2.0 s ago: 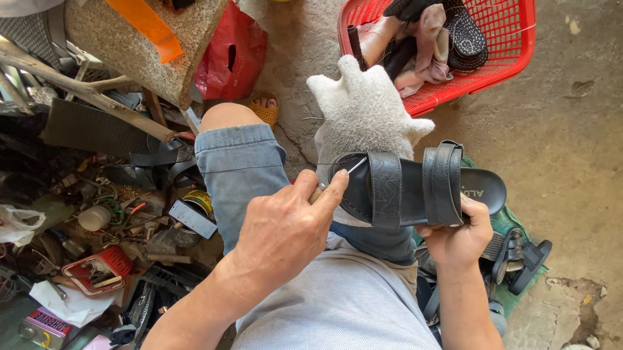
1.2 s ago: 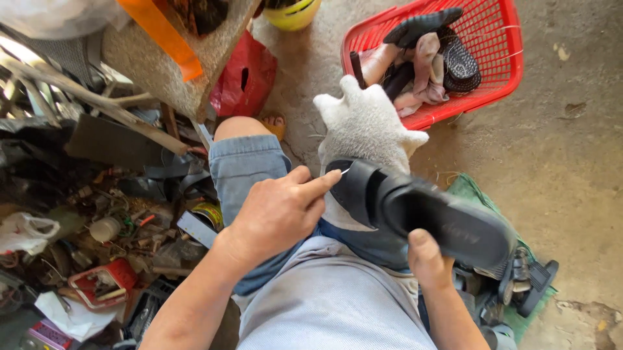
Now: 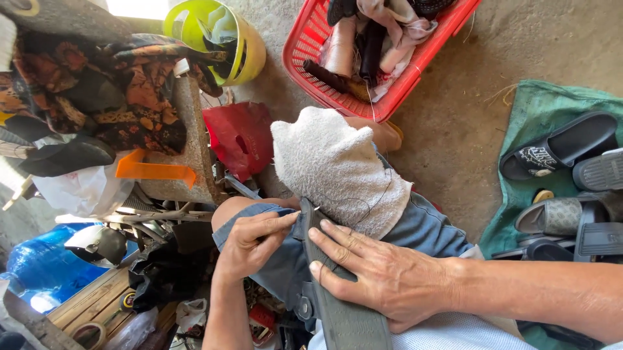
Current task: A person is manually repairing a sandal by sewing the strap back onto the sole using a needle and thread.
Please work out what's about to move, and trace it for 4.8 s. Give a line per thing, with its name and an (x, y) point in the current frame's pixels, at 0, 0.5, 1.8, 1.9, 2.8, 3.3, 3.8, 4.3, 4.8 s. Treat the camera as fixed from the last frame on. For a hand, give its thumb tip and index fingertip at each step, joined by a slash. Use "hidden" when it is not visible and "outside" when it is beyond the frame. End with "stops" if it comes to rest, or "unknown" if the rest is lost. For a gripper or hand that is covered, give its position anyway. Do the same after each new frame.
black strapped sandal: (336, 292) hidden (265, 316) (265, 316) (265, 316) (265, 316) (265, 316) (322, 286) (321, 266)
sewing awl: (290, 219) hidden (295, 230) (296, 218) (303, 234) (277, 264) (256, 263) (286, 254) (280, 204)
thin black thread: (368, 206) (368, 206) hidden hidden hidden (347, 199) (328, 226) hidden hidden
left hand: (283, 237)/(298, 220) (278, 221)/(278, 215) (298, 238)/(294, 230) (303, 238)/(299, 232) (310, 237)/(298, 248) (288, 257)/(277, 276) (272, 249)/(274, 247) (288, 251)/(285, 245) (291, 205)/(283, 197)

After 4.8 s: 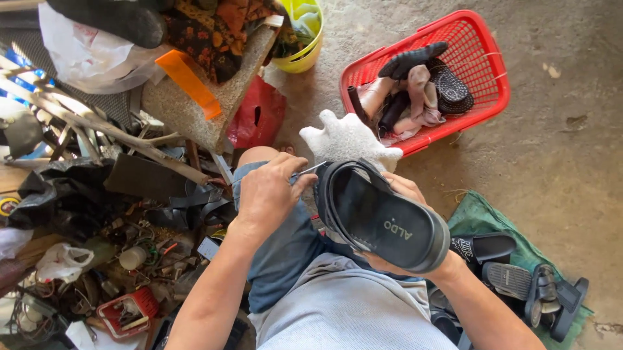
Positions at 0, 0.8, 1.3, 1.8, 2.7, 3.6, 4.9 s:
black strapped sandal: (380, 216) (370, 223) (372, 224) (368, 224) (327, 238) (327, 245) (378, 239)
sewing awl: (303, 173) (283, 172) (288, 180) (308, 173) hidden hidden (298, 188)
thin black thread: hidden (379, 192) (380, 195) (384, 194) (347, 227) (251, 208) (409, 208)
left hand: (314, 178)/(305, 169) (306, 165)/(310, 156) (302, 176)/(310, 173) (307, 176)/(318, 168) (208, 234)/(213, 230) (168, 240)/(165, 227) (278, 202)/(296, 186)
right hand: (355, 255)/(383, 184) (351, 256)/(373, 186) (368, 229)/(370, 185) (374, 221)/(370, 186) (345, 254)/(336, 223) (457, 195)/(458, 174) (367, 279)/(379, 199)

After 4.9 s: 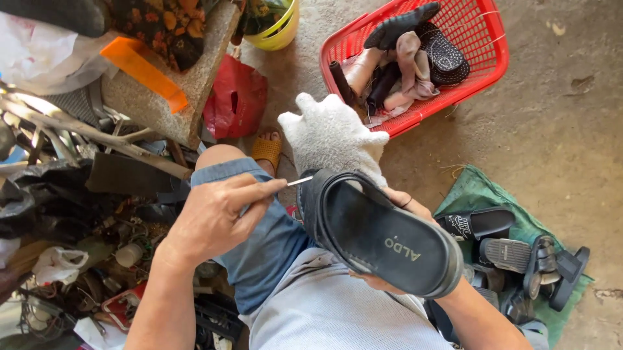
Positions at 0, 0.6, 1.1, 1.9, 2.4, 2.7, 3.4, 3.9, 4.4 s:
black strapped sandal: (375, 233) (362, 239) (364, 238) (369, 223) (320, 253) (323, 251) (319, 256) (311, 253) (314, 247)
thin black thread: (407, 202) (393, 204) (391, 202) (375, 175) (364, 190) (367, 188) (357, 189) (346, 224) (365, 140)
left hand: (263, 202)/(282, 184) (274, 202)/(291, 187) (274, 203)/(292, 187) (277, 209)/(300, 186) (271, 208)/(296, 191) (274, 203)/(303, 186) (281, 200)/(307, 186) (268, 210)/(283, 194) (268, 207)/(281, 187)
right hand: (362, 280)/(373, 192) (355, 280)/(371, 194) (357, 278)/(369, 192) (365, 244)/(364, 184) (326, 296)/(314, 224) (331, 274)/(314, 223) (330, 268)/(305, 226) (320, 270)/(298, 237) (367, 168)/(364, 147)

